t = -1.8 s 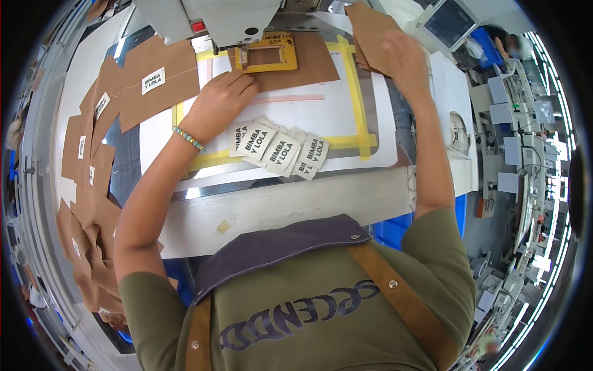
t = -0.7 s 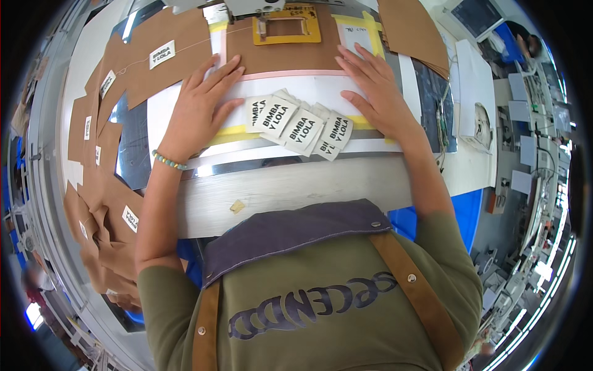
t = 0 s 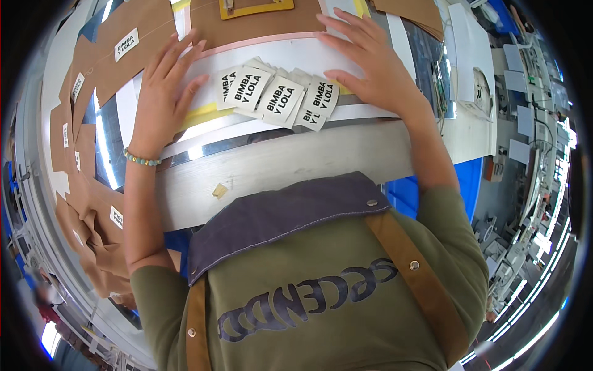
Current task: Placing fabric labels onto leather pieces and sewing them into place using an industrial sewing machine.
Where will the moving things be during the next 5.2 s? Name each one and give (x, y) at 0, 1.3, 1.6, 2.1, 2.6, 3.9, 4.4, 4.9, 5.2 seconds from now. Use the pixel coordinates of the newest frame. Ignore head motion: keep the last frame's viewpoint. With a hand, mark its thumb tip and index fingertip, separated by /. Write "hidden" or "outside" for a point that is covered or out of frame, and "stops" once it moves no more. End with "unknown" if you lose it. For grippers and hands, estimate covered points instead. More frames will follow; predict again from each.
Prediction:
white BIMBA Y LOLA label: hidden (315, 29) outside outside outside (242, 2) stops
pile of white labels: (278, 95) (284, 81) (254, 70) stops
left hand: (202, 78)/(204, 44) (268, 96)/(281, 49) (235, 56)/(241, 19) (238, 44)/(240, 12) (243, 46)/(247, 14) (218, 29)/(222, 8) (232, 31)/(232, 5) (227, 32)/(222, 9) (219, 38)/(218, 15)
right hand: (329, 73)/(316, 35) (333, 36)/(321, 25) outside (259, 12)/(253, 7) (285, 16)/(275, 3) (263, 21)/(248, 7) (260, 25)/(247, 7) stops

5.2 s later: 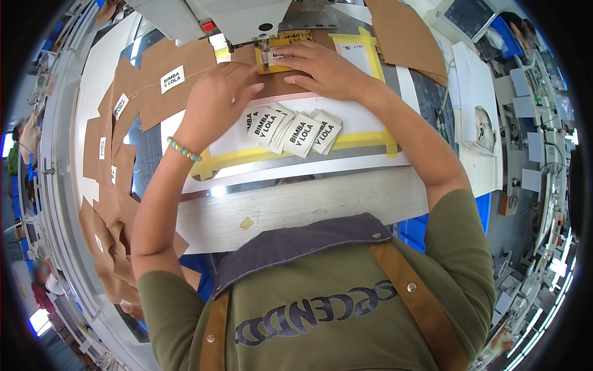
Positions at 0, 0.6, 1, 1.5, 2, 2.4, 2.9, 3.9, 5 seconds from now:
white BIMBA Y LOLA label: (277, 58) (274, 46) (278, 44) (283, 42) (263, 57) (261, 59) (260, 56) (258, 47) (279, 82)
left hand: (257, 88)/(256, 67) outside (288, 219)/(324, 192) (254, 89)/(255, 58) (256, 84)/(263, 62) (257, 85)/(265, 62) (262, 82)/(265, 61) (224, 82)/(224, 55) (233, 98)/(239, 87)
right hand: (288, 80)/(276, 61) (284, 69)/(274, 53) (291, 65)/(282, 46) (367, 33)/(362, 25) (371, 34)/(365, 29) (372, 34)/(366, 29) (373, 35)/(367, 32) (313, 77)/(309, 57) (319, 110)/(311, 105)

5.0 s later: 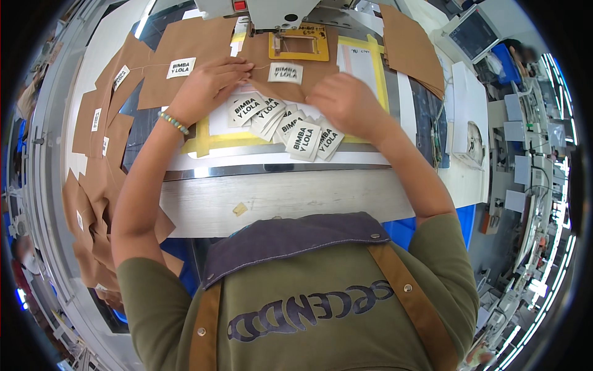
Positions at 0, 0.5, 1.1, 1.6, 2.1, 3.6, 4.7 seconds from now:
brown leather piece: (289, 65) (228, 55) (231, 65) (173, 52) (173, 57) (167, 62) (167, 62)
white BIMBA Y LOLA label: (285, 73) (223, 75) (225, 69) (168, 67) (163, 67) stops
brown leather piece: (412, 48) (412, 48) (412, 48) (412, 48) (415, 49) (328, 63) (292, 63)
left hand: (238, 83)/(246, 73) (172, 87)/(178, 78) (170, 88)/(180, 78) (138, 95)/(138, 88) (142, 99)/(145, 72) (284, 89)/(290, 84) (249, 108)/(255, 77)
right hand: (321, 105)/(314, 99) (342, 101)/(341, 92) (281, 101)/(273, 96) (312, 105)/(306, 93) (407, 75)/(407, 67) (351, 97)/(343, 88) (340, 113)/(338, 80)

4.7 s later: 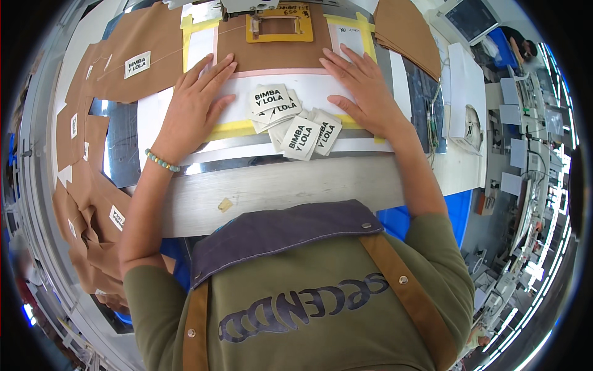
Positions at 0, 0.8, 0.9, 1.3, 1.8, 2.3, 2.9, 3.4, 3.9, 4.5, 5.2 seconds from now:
white BIMBA Y LOLA label: hidden hidden hidden hidden hidden hidden (287, 86) (296, 85) (274, 25) (277, 29) (270, 30)
pile of white labels: (293, 121) (293, 121) (293, 121) (293, 121) (293, 121) (294, 98) (292, 109) (293, 112) (283, 95) stops
left hand: (229, 97)/(233, 64) (221, 93)/(223, 61) (222, 91)/(222, 61) (224, 97)/(227, 68) (226, 102)/(227, 68) (287, 129)/(287, 65) (282, 133)/(291, 71) (287, 117)/(292, 68) (253, 77)/(254, 47) (267, 68)/(269, 37) (252, 58)/(256, 31)
right hand: (328, 97)/(325, 62) (329, 99)/(326, 65) (330, 99)/(328, 65) (330, 100)/(328, 64) (327, 123)/(323, 75) (291, 116)/(301, 67) (312, 102)/(295, 95) (316, 87)/(311, 78) (298, 30)/(297, 28) (299, 46)/(295, 34) (287, 51)/(273, 37)

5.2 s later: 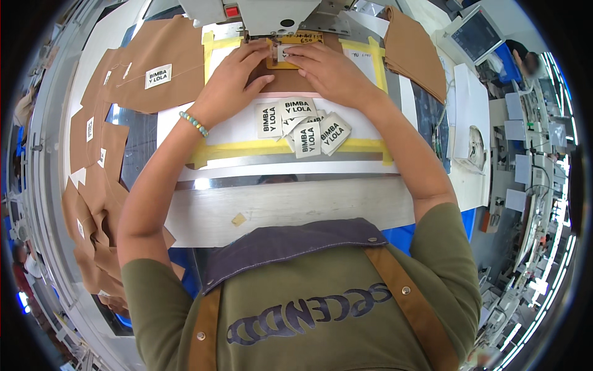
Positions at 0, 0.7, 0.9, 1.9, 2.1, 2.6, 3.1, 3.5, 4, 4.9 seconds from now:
white BIMBA Y LOLA label: (286, 54) (289, 53) (287, 48) (292, 41) (278, 48) (273, 52) (273, 51) (271, 42) (265, 42) (284, 63)
left hand: (269, 80)/(273, 54) (243, 316)/(352, 269) outside (252, 81)/(260, 54) (261, 78)/(268, 52) (267, 77)/(273, 57) (270, 76)/(275, 58) (260, 65)/(264, 47) (230, 76)/(234, 44) (242, 89)/(244, 84)
right hand: (302, 75)/(288, 60) (295, 73)/(283, 59) (296, 68)/(286, 53) (357, 41)/(354, 33) (359, 41)/(354, 33) (359, 43)/(354, 36) (361, 44)/(357, 38) (353, 49)/(350, 41) (316, 77)/(311, 59) (323, 90)/(320, 81)

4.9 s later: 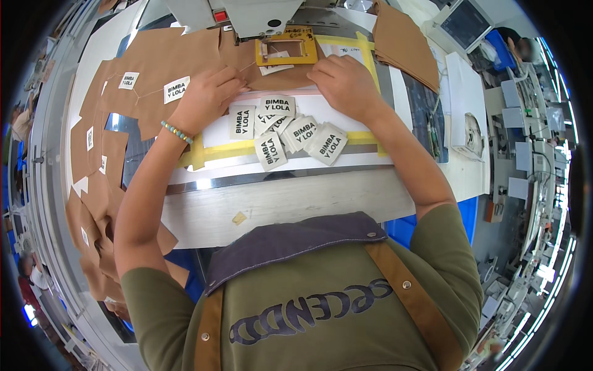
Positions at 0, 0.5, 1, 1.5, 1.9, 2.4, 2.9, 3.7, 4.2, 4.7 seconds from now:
brown leather piece: (273, 70) (171, 62) (174, 60) (168, 62) stops
white BIMBA Y LOLA label: (275, 63) (169, 73) (165, 68) stops
brown leather piece: (405, 45) (405, 45) (403, 37) (396, 36) (385, 36) (384, 35) (383, 47) (373, 61) (340, 54) (315, 55)
left hand: (237, 91)/(238, 86) (134, 104)/(136, 100) (160, 93)/(169, 71) (202, 104)/(211, 87) (264, 104)/(277, 88) (335, 78)/(360, 50) (345, 72)/(347, 70) (316, 78)/(321, 75) (280, 83)/(289, 77) (259, 92)/(269, 80)
right hand: (314, 86)/(311, 78) (346, 77)/(347, 74) (389, 57)/(389, 52) (408, 41)/(408, 40) (369, 53)/(369, 51) (358, 65)/(357, 59) (386, 38)/(395, 27) (398, 53)/(405, 39) (345, 114)/(347, 79) (319, 99)/(323, 64)

